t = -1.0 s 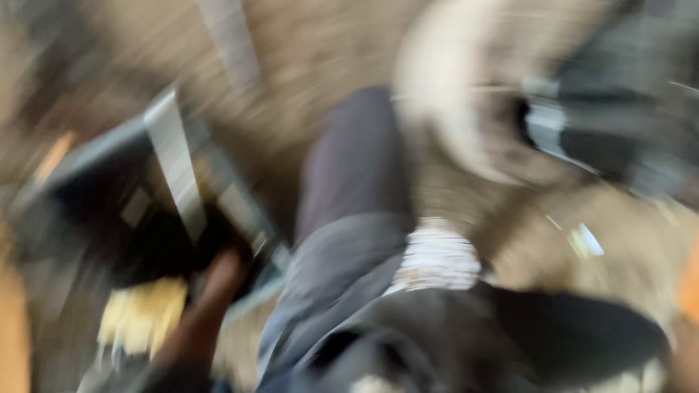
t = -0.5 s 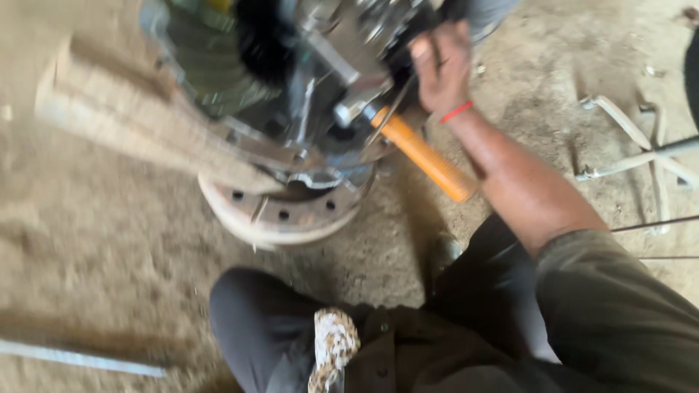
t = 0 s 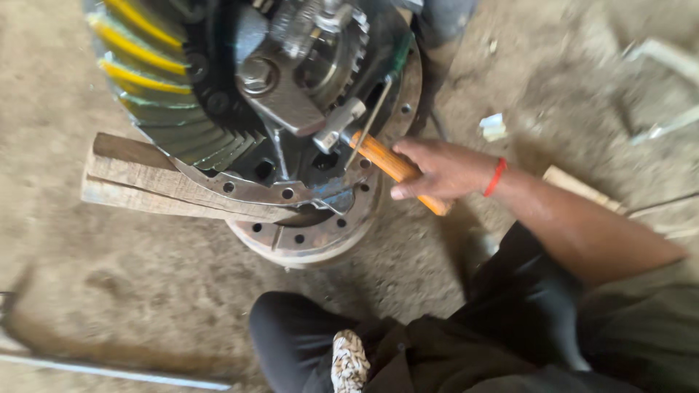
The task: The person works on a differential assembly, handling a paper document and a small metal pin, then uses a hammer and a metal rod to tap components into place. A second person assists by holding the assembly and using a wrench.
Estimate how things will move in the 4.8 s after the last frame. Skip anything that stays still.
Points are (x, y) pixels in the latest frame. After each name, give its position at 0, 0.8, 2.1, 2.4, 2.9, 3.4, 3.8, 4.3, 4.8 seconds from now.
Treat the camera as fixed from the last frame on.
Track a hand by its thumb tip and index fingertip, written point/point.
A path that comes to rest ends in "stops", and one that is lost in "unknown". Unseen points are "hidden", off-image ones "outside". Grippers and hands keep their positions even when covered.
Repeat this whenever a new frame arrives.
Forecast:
hammer with orange handle: (379, 156) (471, 149) (562, 168) (479, 213) (463, 266) (452, 221) (449, 237) (445, 187) (489, 169)
steel chisel rod with bolt head: hidden (367, 220) (379, 104) (379, 103) (376, 105) (374, 103) (378, 109) (368, 141) (400, 114)
left hand: (246, 365)/(247, 365) (352, 207)/(383, 224) (372, 63)/(377, 99) (376, 61)/(379, 99) (381, 65)/(378, 101) (387, 70)/(384, 96) (384, 74)/(383, 104) (345, 93)/(348, 123) (420, 121)/(415, 128)
right hand: (398, 197)/(397, 162) (481, 219)/(447, 183) (522, 189)/(524, 193) (466, 218)/(463, 217) (453, 255)/(451, 260) (442, 213)/(442, 216) (442, 236)/(442, 238) (441, 198)/(458, 166) (474, 176)/(474, 170)

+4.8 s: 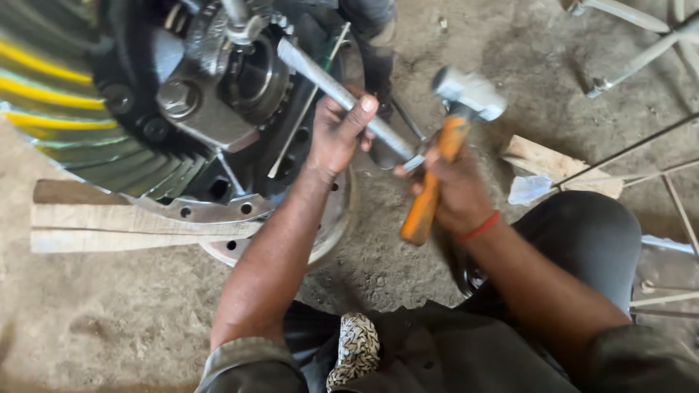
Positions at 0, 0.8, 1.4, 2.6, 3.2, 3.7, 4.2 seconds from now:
hammer with orange handle: (449, 144) (442, 127) (437, 131) (475, 173) (471, 171) (488, 170) (491, 142)
steel chisel rod with bolt head: (349, 104) (336, 95) (338, 94) (370, 102) (362, 97) (353, 97) (350, 89)
left hand: (371, 107)/(369, 115) (335, 84)/(358, 94) (387, 115)/(398, 115) (329, 85)/(363, 95) (330, 83)/(365, 90) (343, 87)/(370, 93) (330, 84)/(364, 86)
right hand: (433, 154)/(433, 147) (426, 135)/(429, 124) (429, 137)/(424, 125) (467, 192)/(433, 168) (454, 195)/(432, 169) (466, 190)/(443, 168) (474, 166)/(448, 149)

